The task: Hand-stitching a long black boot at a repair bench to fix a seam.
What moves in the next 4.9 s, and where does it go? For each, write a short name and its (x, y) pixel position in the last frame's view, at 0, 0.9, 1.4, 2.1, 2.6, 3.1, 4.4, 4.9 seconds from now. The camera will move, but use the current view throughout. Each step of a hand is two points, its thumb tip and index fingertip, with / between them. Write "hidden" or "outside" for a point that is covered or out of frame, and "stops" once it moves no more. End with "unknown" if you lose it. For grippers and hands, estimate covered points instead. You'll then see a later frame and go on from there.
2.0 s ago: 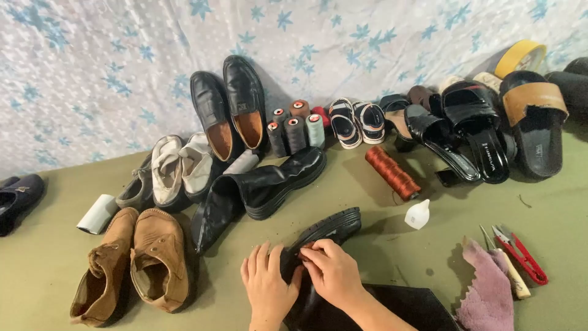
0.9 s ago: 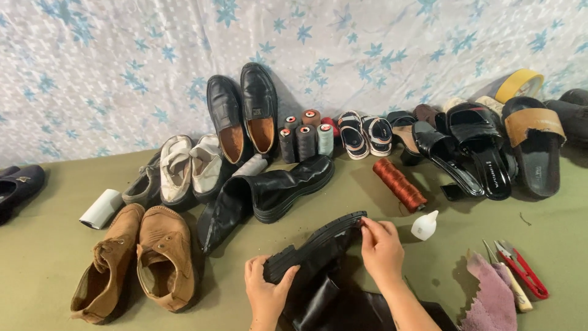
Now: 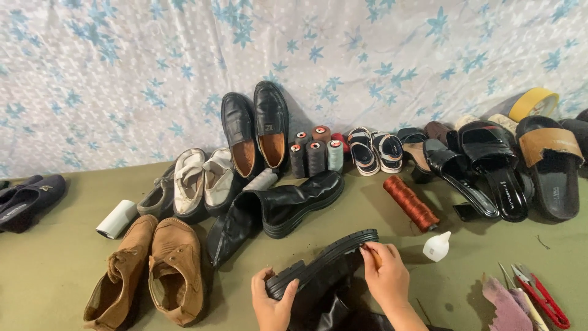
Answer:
long black leather boot: (329, 308) (317, 314) (319, 310) (329, 311) (329, 312) (338, 317) (339, 311) (335, 308)
small wooden polish brush: (372, 254) (333, 274) (333, 274) (349, 263) (350, 264) (370, 256) outside outside
left hand: (296, 281)/(273, 270) (295, 274)/(282, 272) (298, 274)/(285, 273) (295, 274)/(284, 271) (295, 275)/(283, 272) (299, 283)/(280, 270) (272, 277)/(278, 281) unknown
right hand: (365, 252)/(365, 248) (333, 275)/(332, 272) (335, 276)/(333, 273) (349, 265)/(351, 262) (348, 269)/(350, 263) (356, 255)/(364, 247) outside outside

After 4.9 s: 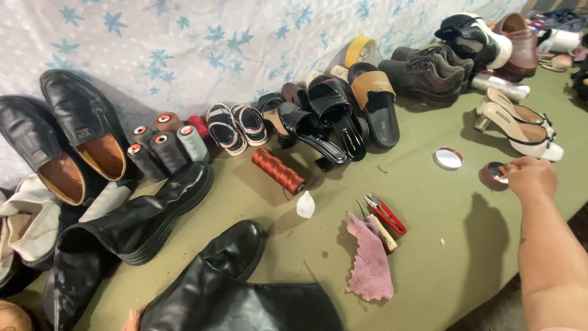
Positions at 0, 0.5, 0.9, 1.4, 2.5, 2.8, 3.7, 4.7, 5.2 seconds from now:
long black leather boot: (228, 309) (226, 307) (220, 315) (227, 312) (162, 317) (157, 295) (150, 305) (149, 300) (147, 300)
small wooden polish brush: (504, 172) hidden hidden hidden (451, 148) (308, 222) (248, 247) (246, 248) (227, 289)
right hand: (506, 166)/(507, 169) (394, 207)/(395, 210) (366, 223)/(361, 226) (355, 221)/(365, 236) (397, 181)/(398, 180) (310, 211)/(306, 208) (247, 251)/(245, 253) (253, 256)/(246, 244) (234, 297)/(228, 302)

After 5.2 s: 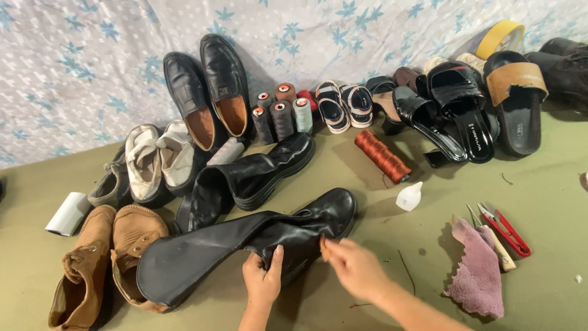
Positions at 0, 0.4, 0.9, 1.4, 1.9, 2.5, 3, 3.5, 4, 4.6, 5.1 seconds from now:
long black leather boot: (259, 233) (258, 232) (260, 234) (258, 233) (261, 233) (257, 230) (267, 231) (265, 231) (260, 232) (276, 244) (282, 248)
small wooden polish brush: (324, 245) (320, 236) (325, 217) (333, 211) (330, 240) (326, 230) (332, 221) (331, 226) (307, 248) (347, 208) (355, 216)
left hand: (280, 249)/(267, 271) (281, 249)/(270, 270) (282, 250)/(273, 270) (283, 250)/(274, 269) (283, 250)/(275, 268) (278, 247)/(276, 267) (281, 239)/(294, 236) (271, 237)/(276, 246) (272, 240)/(278, 252) (298, 254)/(293, 276) (306, 259)/(295, 283)
right hand: (331, 253)/(322, 256) (326, 244)/(314, 238) (327, 229)/(321, 224) (339, 219)/(335, 205) (323, 250)/(326, 228) (327, 238)/(321, 224) (337, 229)/(330, 214) (342, 229)/(332, 237) (316, 251)/(308, 244) (355, 218)/(346, 206) (362, 220)/(355, 210)

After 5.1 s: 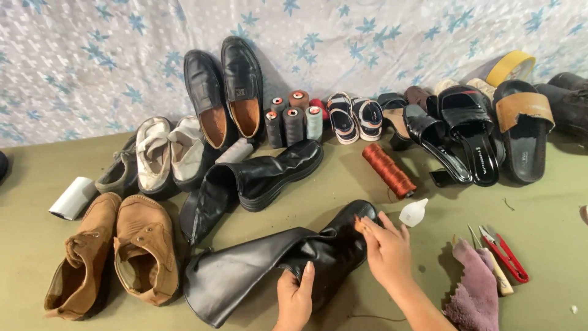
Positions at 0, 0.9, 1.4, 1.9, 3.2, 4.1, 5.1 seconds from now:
long black leather boot: (287, 253) (287, 253) (287, 253) (282, 242) (280, 238) (284, 243) (290, 262)
small wooden polish brush: (362, 226) (344, 250) (321, 298) (366, 231) (322, 273) (355, 238) (358, 240)
left hand: (310, 265)/(297, 289) (310, 266)/(297, 289) (307, 266)/(311, 282) (281, 249)/(285, 263) (278, 248)/(281, 262) (286, 252)/(281, 277) (314, 284)/(314, 282)
right hand: (369, 231)/(362, 221) (336, 254)/(333, 250) (316, 300)/(313, 281) (367, 233)/(364, 219) (333, 288)/(318, 266) (363, 247)/(355, 247) (360, 247)/(356, 230)

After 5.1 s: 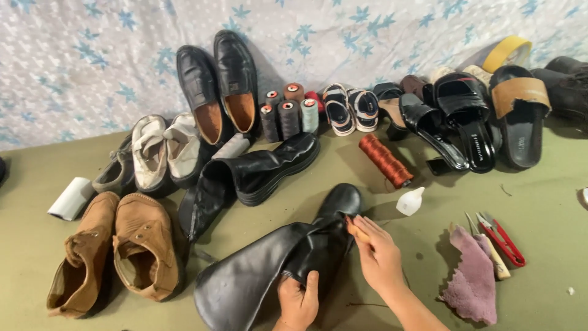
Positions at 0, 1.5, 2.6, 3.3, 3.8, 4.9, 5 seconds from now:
long black leather boot: (289, 253) (306, 240) (330, 267) (328, 270) (323, 264) (327, 263) (318, 275)
small wooden polish brush: (356, 231) (348, 241) (378, 264) (338, 303) (322, 287) (313, 306) (314, 255)
left hand: (313, 274)/(314, 273) (277, 263)/(276, 238) (280, 323)/(275, 293) (329, 247)/(330, 224) (314, 246)/(315, 223) (313, 244)/(311, 227) (309, 247)/(311, 228)
right hand: (358, 237)/(354, 220) (336, 261)/(342, 230) (372, 279)/(369, 257) (347, 308)/(338, 319) (329, 291)/(316, 288) (317, 312)/(308, 317) (323, 262)/(310, 250)

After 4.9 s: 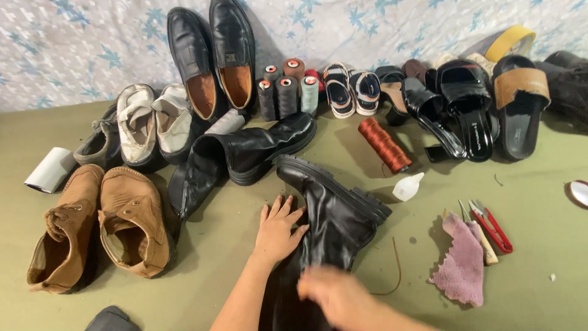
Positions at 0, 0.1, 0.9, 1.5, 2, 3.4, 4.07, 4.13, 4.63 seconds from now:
long black leather boot: (320, 244) (310, 256) (318, 252) (316, 257) (322, 251) (328, 252) (309, 252) (304, 259) (322, 250)
small wooden polish brush: (305, 285) (308, 236) (306, 290) (319, 234) (308, 307) outside (304, 282) (311, 250) hidden
left hand: (306, 225)/(305, 208) (302, 228)/(305, 209) (305, 227)/(303, 210) (309, 228)/(317, 211) (309, 227)/(314, 208) (343, 235)/(340, 205) (284, 316)/(264, 278) (284, 315)/(264, 278) (276, 277)/(266, 258)
right hand: (309, 291)/(299, 296) (317, 243)/(303, 231) (314, 292)/(310, 306) (321, 248)/(319, 242) (308, 322)/(300, 319) outside (316, 291)/(310, 296) (314, 263)/(311, 264) unknown

